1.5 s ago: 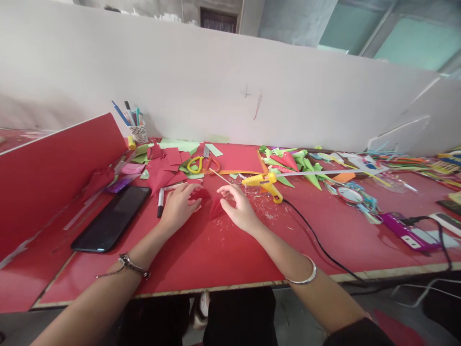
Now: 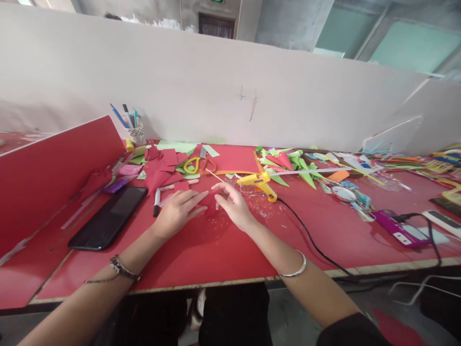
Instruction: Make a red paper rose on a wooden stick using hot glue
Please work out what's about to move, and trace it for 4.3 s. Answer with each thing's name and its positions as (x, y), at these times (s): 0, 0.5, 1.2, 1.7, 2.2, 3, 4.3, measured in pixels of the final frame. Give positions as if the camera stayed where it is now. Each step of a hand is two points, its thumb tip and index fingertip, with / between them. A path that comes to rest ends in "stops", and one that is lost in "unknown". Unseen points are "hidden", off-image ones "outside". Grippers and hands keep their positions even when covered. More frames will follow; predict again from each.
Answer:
red paper cone: (213, 205) (215, 201) (217, 209) (216, 218) stops
pleated red paper piece: hidden (200, 205) (199, 185) (188, 173) (177, 188) (189, 186) hidden
thin wooden stick: (220, 180) (220, 180) (220, 180) (220, 180) (220, 180) (220, 180) (223, 195)
left hand: (204, 208)/(207, 194) (208, 213)/(206, 189) (192, 193)/(194, 193) (181, 184)/(181, 184) (162, 177)/(159, 180) (194, 195)/(190, 196) (215, 239)/(213, 239)
right hand: (216, 196)/(213, 191) (226, 191)/(226, 188) (224, 202)/(220, 205) (220, 205)/(213, 205) (202, 186)/(197, 186) (225, 170)/(218, 167) (247, 207)/(248, 209)

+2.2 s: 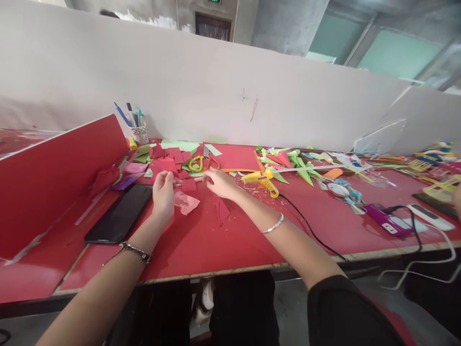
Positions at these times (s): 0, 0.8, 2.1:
pleated red paper piece: (187, 185) (199, 182) hidden
thin wooden stick: (228, 177) (228, 177) (229, 191)
left hand: (174, 173)/(170, 176) (204, 190)/(200, 192) (226, 231)/(223, 232)
right hand: (210, 183)/(204, 183) (236, 166)/(229, 163) (252, 202)/(253, 204)

